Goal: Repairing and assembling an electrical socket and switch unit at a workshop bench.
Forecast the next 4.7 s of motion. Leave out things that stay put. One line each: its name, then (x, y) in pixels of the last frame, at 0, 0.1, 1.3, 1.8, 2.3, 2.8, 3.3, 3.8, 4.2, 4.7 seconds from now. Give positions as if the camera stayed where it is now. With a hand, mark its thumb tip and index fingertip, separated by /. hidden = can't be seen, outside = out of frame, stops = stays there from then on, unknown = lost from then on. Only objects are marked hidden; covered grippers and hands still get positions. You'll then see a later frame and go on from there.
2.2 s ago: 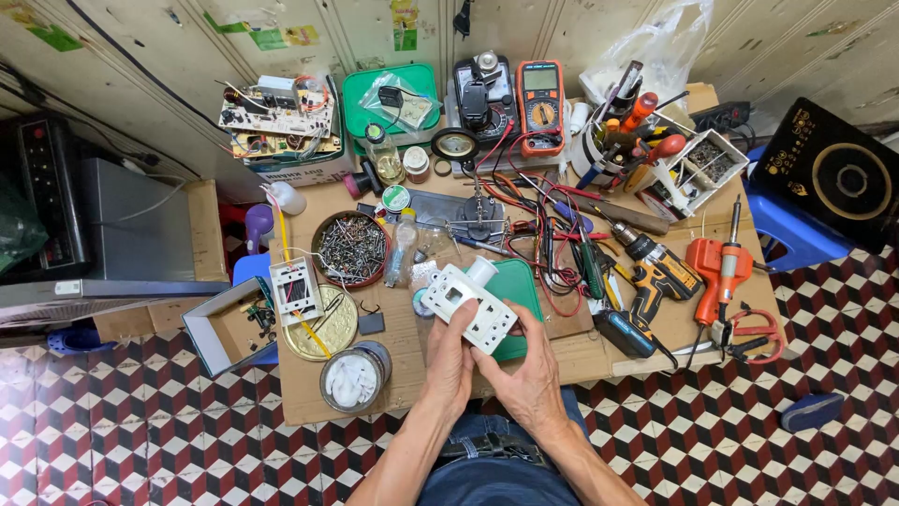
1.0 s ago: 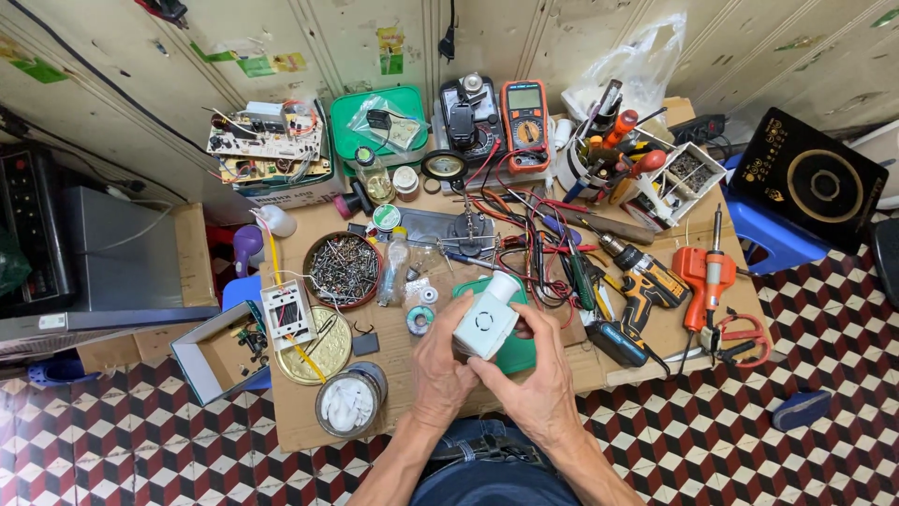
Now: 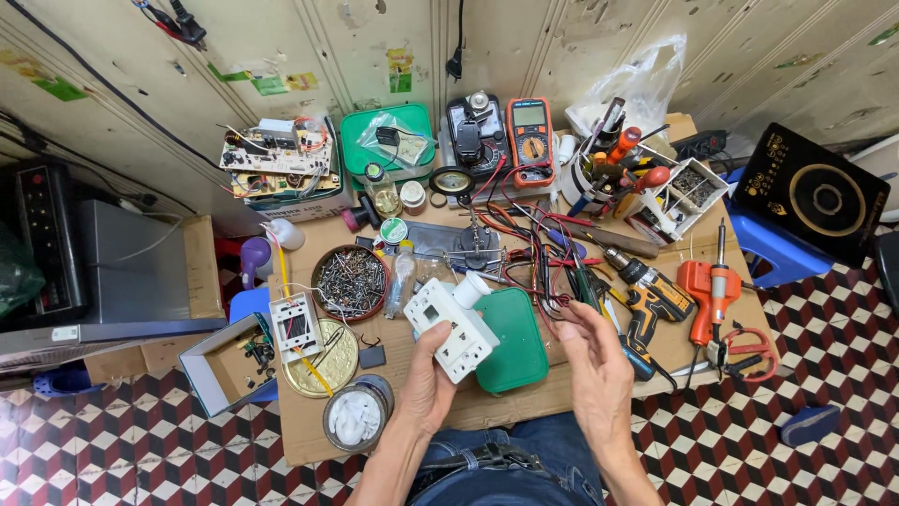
white socket faceplate: (447, 330) (444, 332) (493, 355) (497, 349) (500, 370) (508, 369) (483, 379) (492, 386) (427, 443) (359, 405)
white electrical box with lamp holder: (464, 320) (463, 322) (511, 342) (519, 336) (514, 355) (522, 354) (502, 369) (495, 367) (424, 425) (362, 387)
clear light bulb: (434, 273) (434, 273) (434, 273) (434, 273) (434, 273) (434, 273) (434, 273) (434, 273) (434, 273) (406, 267)
left hand: (443, 326)/(459, 308) (438, 325)/(462, 309) (479, 342)/(509, 316) (488, 343)/(505, 316) (488, 360)/(521, 324) (493, 359)/(522, 329) (477, 367)/(480, 339) (491, 380)/(476, 359) (427, 438)/(409, 426) (353, 399)/(346, 385)
right hand: (566, 329)/(571, 305) (571, 327)/(565, 309) (558, 328)/(538, 270) (558, 314)/(542, 259) (560, 321)/(536, 270) (562, 323)/(538, 277) (578, 347)/(550, 308) (634, 279)/(616, 283) (491, 308)/(479, 294) (413, 265)/(399, 254)

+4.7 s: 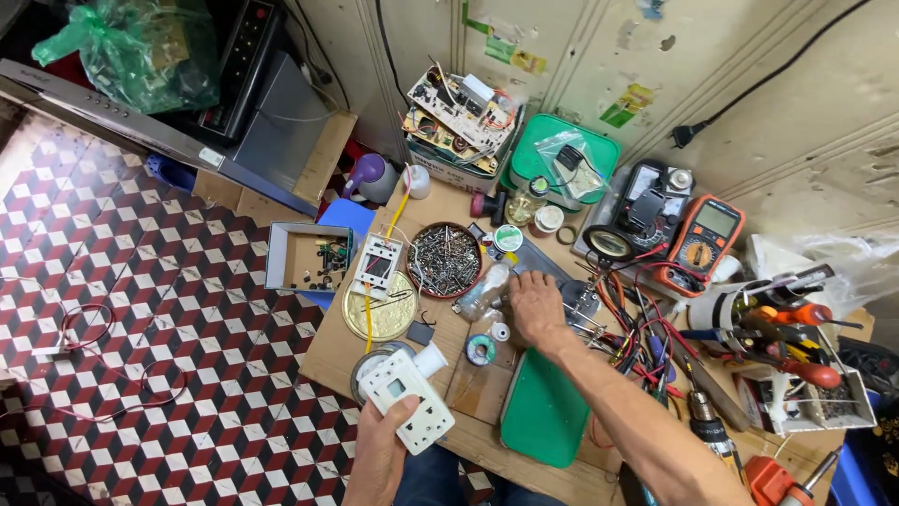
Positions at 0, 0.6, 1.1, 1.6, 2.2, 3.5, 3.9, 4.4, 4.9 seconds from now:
white socket faceplate: (405, 402) (426, 355) (514, 392) (591, 415) (599, 406) (592, 415) (599, 419) (609, 423) (617, 431)
white electrical box with lamp holder: (417, 388) (447, 348) (533, 375) (611, 401) (619, 403) (611, 424) (618, 421) (627, 418) (634, 424)
clear light bulb: (514, 297) (554, 323) (646, 387) (720, 436) (714, 409) (723, 408) (710, 402) (702, 400) (705, 394)
left hand: (406, 396)/(403, 373) (422, 348)/(440, 327) (521, 401)/(523, 347) (609, 441)/(605, 367) (614, 417)/(611, 373) (598, 401)/(609, 390) (606, 406)/(611, 395) (621, 421)/(611, 381) (628, 432)/(617, 386)
right hand: (523, 301)/(517, 282) (548, 342)/(573, 290) (637, 422)/(673, 351) (797, 446)/(738, 387) (771, 417)/(735, 376) (780, 420)/(752, 346) (744, 415)/(729, 359) (732, 394)/(713, 368) (748, 396)/(736, 359)

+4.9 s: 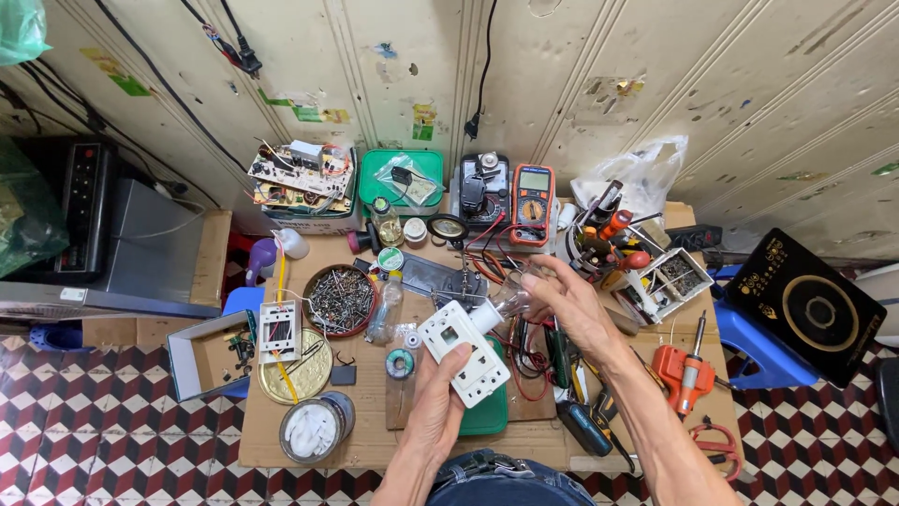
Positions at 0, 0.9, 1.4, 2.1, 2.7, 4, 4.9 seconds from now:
white socket faceplate: (464, 354) (468, 364) (466, 374) (472, 385) (472, 381) (471, 394) (476, 416)
white electrical box with lamp holder: (473, 343) (467, 347) (465, 358) (472, 373) (470, 365) (468, 381) (474, 406)
clear light bulb: (515, 297) (450, 291) (456, 349) (460, 369) (451, 315) (455, 329) (460, 359)
left hand: (463, 348)/(457, 322) (451, 367)/(438, 331) (458, 385)/(441, 350) (460, 392)/(444, 364) (460, 387)/(442, 357) (449, 396)/(439, 370) (460, 416)/(450, 397)
right hand: (528, 281)/(530, 263) (489, 371)/(479, 344) (483, 375)/(476, 335) (486, 389)/(481, 352) (488, 381)/(480, 354) (483, 398)/(485, 369) (487, 420)/(490, 391)

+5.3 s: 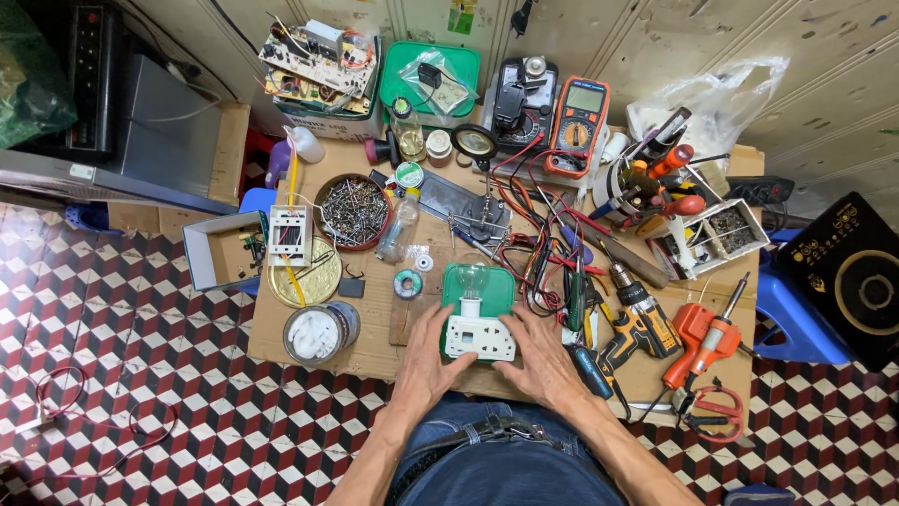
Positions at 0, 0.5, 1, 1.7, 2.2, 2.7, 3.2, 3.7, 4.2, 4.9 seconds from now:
white electrical box with lamp holder: (479, 329) (482, 334) (467, 336) (474, 336) (484, 336) (482, 336) (488, 343) (489, 344) (485, 340) (481, 325)
clear light bulb: (473, 280) (474, 282) (469, 282) (472, 282) (478, 282) (474, 283) (480, 290) (474, 304) (472, 307) (487, 266)
left hand: (470, 352)/(445, 304) (462, 358)/(461, 319) (455, 363)/(456, 310) (455, 361)/(458, 317) (464, 356)/(437, 304) (465, 348)/(450, 321) (466, 359)/(453, 320) (466, 359)/(459, 312) (460, 351)/(457, 309) (462, 331)/(454, 293)
right hand: (498, 369)/(504, 317) (498, 362)/(501, 320) (500, 364)/(508, 313) (501, 364)/(507, 317) (517, 348)/(540, 322) (499, 349)/(509, 339) (500, 361)/(519, 329) (502, 361)/(518, 318) (498, 358)/(516, 319) (505, 340)/(506, 318)

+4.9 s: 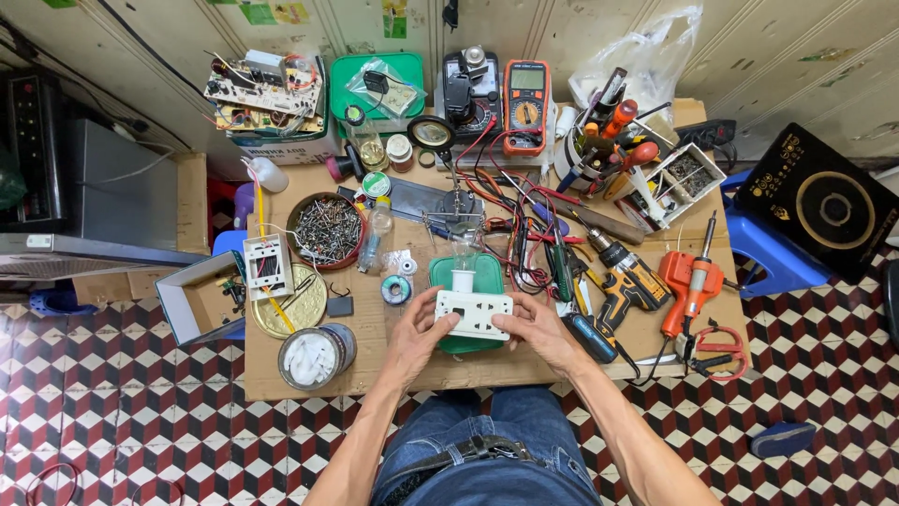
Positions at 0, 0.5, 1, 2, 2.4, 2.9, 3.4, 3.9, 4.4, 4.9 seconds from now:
white socket faceplate: (472, 315) (466, 294) (462, 287) (467, 280) (469, 285) (469, 287) (503, 294) stops
white electrical box with lamp holder: (471, 302) (464, 283) (460, 277) (464, 272) (466, 277) (456, 281) stops
clear light bulb: (465, 252) (453, 234) (451, 228) stops
left hand: (455, 321)/(440, 288) (452, 299)/(434, 277) (447, 291)/(430, 272) (451, 303)/(458, 259) (455, 311)/(458, 266) (453, 296)/(458, 277) (464, 288)/(504, 285) (472, 291)/(508, 287) (469, 292)/(501, 287) (466, 297)/(494, 288)
right hand: (498, 320)/(495, 301) (483, 294)/(483, 278) (480, 288)/(484, 272) (505, 316)/(516, 296) (506, 318)/(517, 297) (528, 300)/(526, 281) (532, 279)/(531, 241) (535, 281)/(536, 242) (533, 281)/(534, 246) (528, 284)/(530, 248)

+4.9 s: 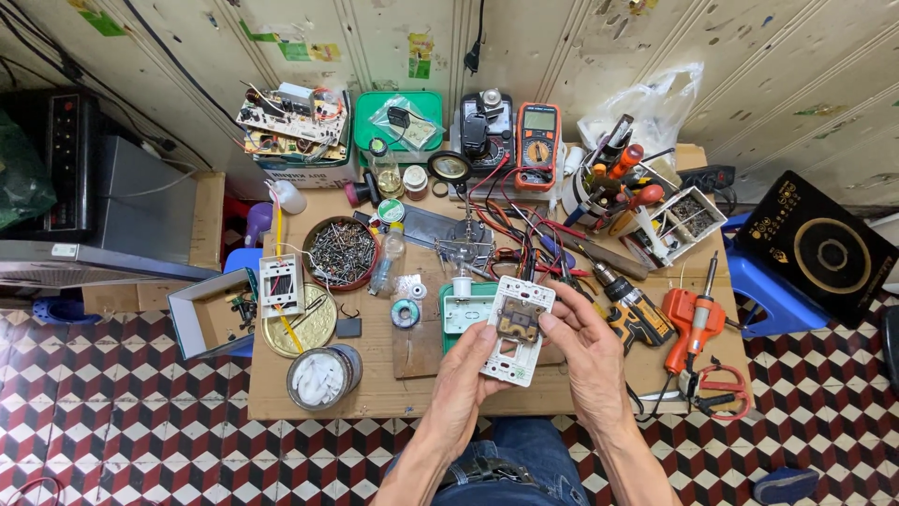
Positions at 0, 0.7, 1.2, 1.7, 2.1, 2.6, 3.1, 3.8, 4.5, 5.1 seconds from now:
white socket faceplate: (517, 332) (516, 332) (514, 334) (449, 324) (443, 333) (448, 360) (498, 328) (502, 309) (505, 328) (499, 337)
orange-handled screwdriver: (628, 159) (628, 159) (628, 159) (628, 159) (628, 159) (628, 159) (642, 146) (640, 150) (649, 145) (631, 156)
left hand: (485, 329)/(512, 321) (491, 333)/(513, 325) (498, 339)/(505, 313) (446, 312)/(451, 301) (416, 316)/(430, 301) (424, 344)/(437, 332) (493, 321)/(491, 307) (504, 298)/(492, 284) (500, 315)/(499, 305) (493, 325)/(489, 314)
right hand: (546, 319)/(547, 283) (549, 318)/(543, 290) (547, 327)/(546, 294) (566, 369)/(558, 384) (558, 313)/(558, 296) (554, 295)/(553, 279) (648, 148)/(650, 130) (642, 155)/(656, 150) (655, 144)/(659, 136) (664, 152)/(656, 141)

